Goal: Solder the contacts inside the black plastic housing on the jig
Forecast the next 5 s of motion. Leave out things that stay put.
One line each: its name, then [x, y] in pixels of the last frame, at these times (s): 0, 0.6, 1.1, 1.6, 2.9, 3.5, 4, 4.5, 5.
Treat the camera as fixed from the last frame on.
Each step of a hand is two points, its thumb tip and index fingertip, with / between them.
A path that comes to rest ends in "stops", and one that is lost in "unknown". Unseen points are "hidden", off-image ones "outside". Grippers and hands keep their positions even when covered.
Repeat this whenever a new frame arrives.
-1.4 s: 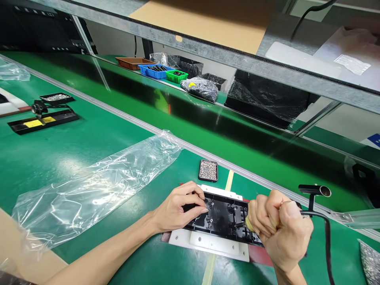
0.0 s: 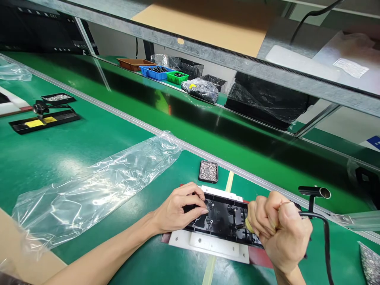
corded soldering iron with yellow collar: [249, 224] [250, 224] [249, 225] [252, 225] [270, 225] [284, 211] [271, 219] [260, 222] [253, 223]
right hand: [281, 197]/[278, 228] [281, 196]/[277, 227] [280, 197]/[277, 227] [280, 197]/[277, 228] [306, 197]/[306, 229] [323, 181]/[322, 209] [308, 189]/[306, 221] [286, 193]/[289, 228] [277, 195]/[282, 229]

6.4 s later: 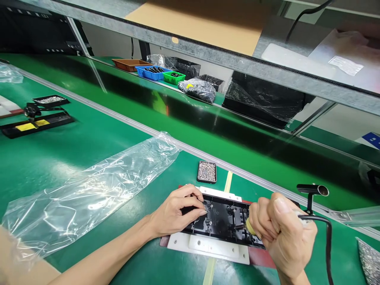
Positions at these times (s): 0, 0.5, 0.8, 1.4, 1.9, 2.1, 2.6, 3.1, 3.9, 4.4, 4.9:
corded soldering iron with yellow collar: [251, 226] [251, 226] [252, 225] [269, 211] [259, 206] [256, 206] [253, 205] [253, 205] [253, 206] stops
left hand: [203, 210]/[207, 213] [203, 210]/[206, 213] [203, 209]/[207, 212] [203, 208]/[207, 212] [201, 209]/[206, 213] [201, 209]/[206, 213] [202, 209]/[207, 212] [202, 209]/[206, 212] [203, 209]/[207, 213] [202, 208]/[206, 213] [204, 185]/[205, 193]
right hand: [273, 196]/[280, 230] [274, 197]/[282, 232] [272, 199]/[279, 230] [305, 181]/[306, 214] [286, 178]/[287, 209] [282, 177]/[282, 209] [276, 176]/[275, 208] [272, 174]/[274, 204] [273, 174]/[275, 203] [269, 176]/[274, 203] [273, 173]/[272, 203]

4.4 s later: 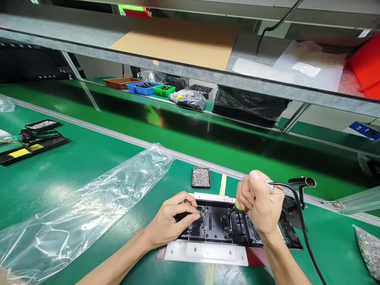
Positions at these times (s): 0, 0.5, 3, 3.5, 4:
left hand: [196, 214]/[201, 217] [195, 190]/[197, 198] unknown

